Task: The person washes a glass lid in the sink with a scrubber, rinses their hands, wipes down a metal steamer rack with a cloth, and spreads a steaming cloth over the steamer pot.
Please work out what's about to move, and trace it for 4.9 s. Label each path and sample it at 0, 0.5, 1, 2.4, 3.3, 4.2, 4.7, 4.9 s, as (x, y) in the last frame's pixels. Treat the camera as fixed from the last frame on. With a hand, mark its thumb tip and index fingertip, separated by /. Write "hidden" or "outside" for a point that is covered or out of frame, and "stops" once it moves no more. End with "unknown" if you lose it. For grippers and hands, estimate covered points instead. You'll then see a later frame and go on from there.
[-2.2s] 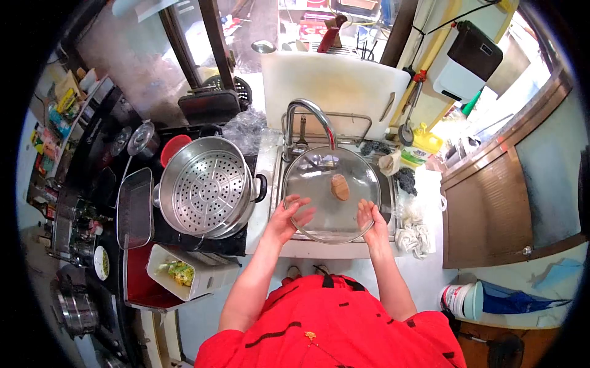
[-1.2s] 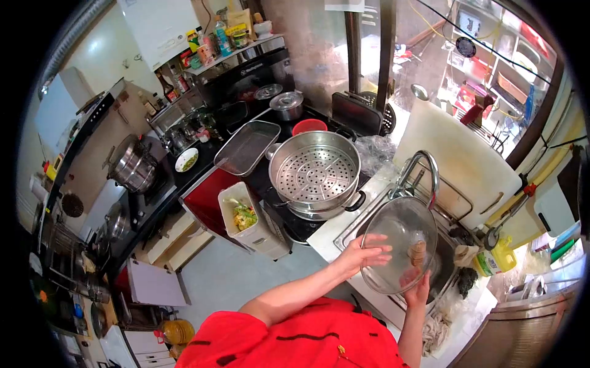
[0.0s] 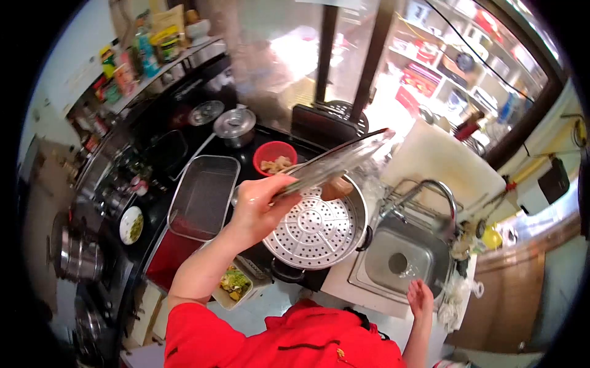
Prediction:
glass lid with wooden knob: (330, 166) (363, 145) (320, 117) (324, 131) (302, 144) stops
left hand: (297, 199)/(300, 185) (337, 144)/(339, 139) (304, 102)/(301, 100) (315, 101)/(312, 102) (315, 108)/(309, 105) (388, 271)/(394, 263) (409, 292)/(410, 284) (345, 303)/(344, 298)
right hand: (424, 284)/(419, 280) (414, 255)/(410, 248) (424, 290)/(423, 285) (424, 302)/(422, 298) (421, 308)/(420, 306) (411, 290)/(411, 288) (420, 297)/(419, 296) (422, 294)/(421, 293)

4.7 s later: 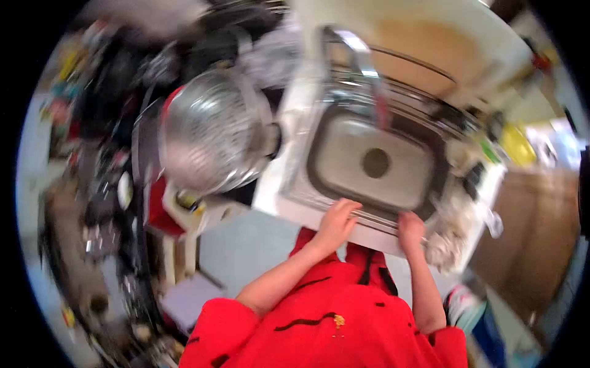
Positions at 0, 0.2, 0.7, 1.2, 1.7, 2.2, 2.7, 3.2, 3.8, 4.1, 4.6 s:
beige food waste bin: (195, 207) (195, 207) (195, 207) (202, 213) (252, 231) (302, 242) stops
left hand: (355, 218)/(357, 206) (274, 225)/(272, 218) (195, 224)/(193, 228) (213, 235)/(210, 229) (272, 257)/(265, 249) (326, 267)/(323, 261) (294, 259)/(281, 261) (279, 250)/(271, 247) stops
right hand: (401, 219)/(402, 217) (402, 216)/(402, 214) (396, 215)/(396, 214) (387, 212)/(389, 212) (387, 199)/(383, 193) (383, 180)/(379, 175) (378, 177)/(377, 175) (379, 178)/(376, 173) (373, 170)/(372, 165) (376, 174)/(376, 172) (375, 171)/(373, 167)

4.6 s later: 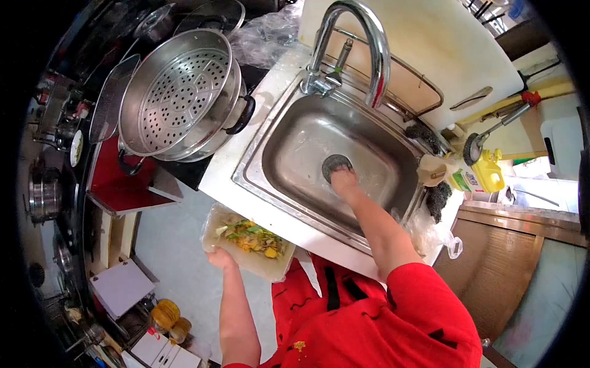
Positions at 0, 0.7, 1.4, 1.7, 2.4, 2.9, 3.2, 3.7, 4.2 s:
right hand: (335, 178)/(334, 174) (333, 178)/(333, 178) (336, 181)/(336, 179) (335, 175)/(334, 174) (336, 173)/(335, 173) (337, 175)/(336, 172) (293, 164)/(291, 160) (351, 182)/(351, 179) (333, 172)/(334, 172)

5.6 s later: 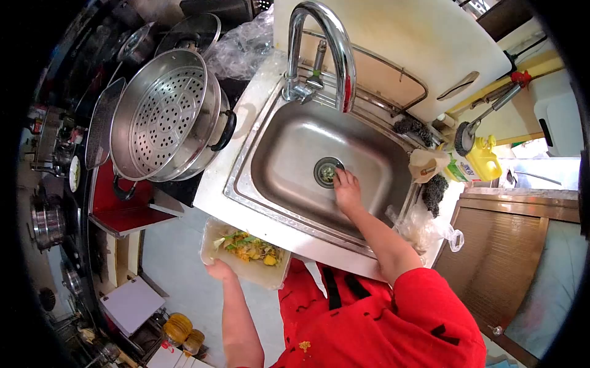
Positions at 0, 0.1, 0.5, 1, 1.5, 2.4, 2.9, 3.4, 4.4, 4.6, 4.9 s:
beige food waste bin: (246, 252) (246, 253) (246, 253) (245, 251) (239, 256) (250, 252) (245, 258) (232, 249) stops
metal sink strainer: (328, 172) (328, 172) (332, 173) (321, 175) (250, 264) (250, 262) (243, 263) (332, 182) (325, 174) stops
left hand: (214, 256)/(207, 253) (213, 255)/(207, 254) (217, 258)/(210, 256) (215, 256)/(211, 255) (240, 270)/(230, 261) (255, 261)/(247, 252) (249, 272)/(245, 256) (224, 265)/(217, 258) (205, 257)/(195, 249) (205, 256)/(196, 249) (218, 238)/(209, 226)
right hand: (337, 184)/(337, 176) (333, 185)/(333, 180) (332, 187)/(332, 185) (335, 183)/(334, 180) (264, 258)/(261, 258) (254, 255)/(253, 255) (256, 266)/(252, 263) (336, 197)/(332, 193) (340, 165)/(340, 163) (331, 169)/(332, 168) (267, 249)/(262, 244)

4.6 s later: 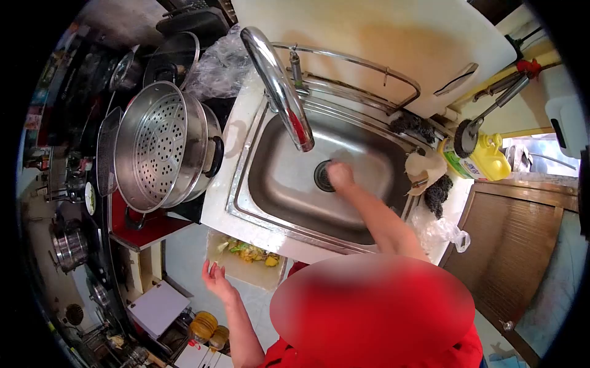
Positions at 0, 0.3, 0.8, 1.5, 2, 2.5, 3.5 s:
left hand: (216, 268)/(207, 262) (222, 255)/(213, 245) (295, 124)/(287, 114) (287, 134)/(304, 129) (328, 144)/(335, 136) (325, 143)/(314, 131) (327, 188)/(332, 173)
right hand: (331, 172)/(332, 171) (266, 263)/(261, 258) (319, 146)/(312, 144) (317, 140)/(300, 132) (293, 176)/(293, 154) (324, 155)/(312, 144) (318, 177)/(312, 174)

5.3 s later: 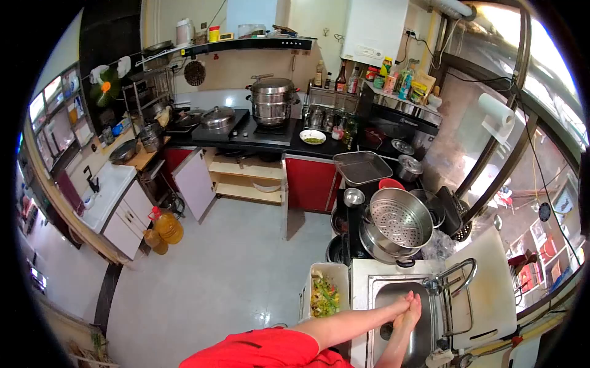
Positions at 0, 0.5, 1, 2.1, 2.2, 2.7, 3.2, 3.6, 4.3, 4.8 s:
red cabinet door with white inner face: (195, 184) (195, 184) (195, 184) (195, 184) (195, 184) (195, 184) (196, 183) (206, 189) (224, 184) (232, 178)
left hand: (420, 301)/(422, 297) (412, 304)/(413, 300) (379, 304)/(386, 297) (187, 256)/(186, 251) (187, 252)/(186, 248) (178, 196)/(176, 193) (175, 177)/(173, 174) (187, 183)/(188, 185) (188, 162)/(189, 165) (177, 152)/(179, 153)
right hand: (416, 299)/(416, 293) (403, 303)/(402, 297) (415, 304)/(411, 298) (272, 215)/(275, 211) (263, 206)/(265, 203) (242, 167)/(244, 165) (209, 168)/(212, 166) (196, 166)/(200, 167) (228, 163)/(230, 163) (214, 158)/(217, 157)

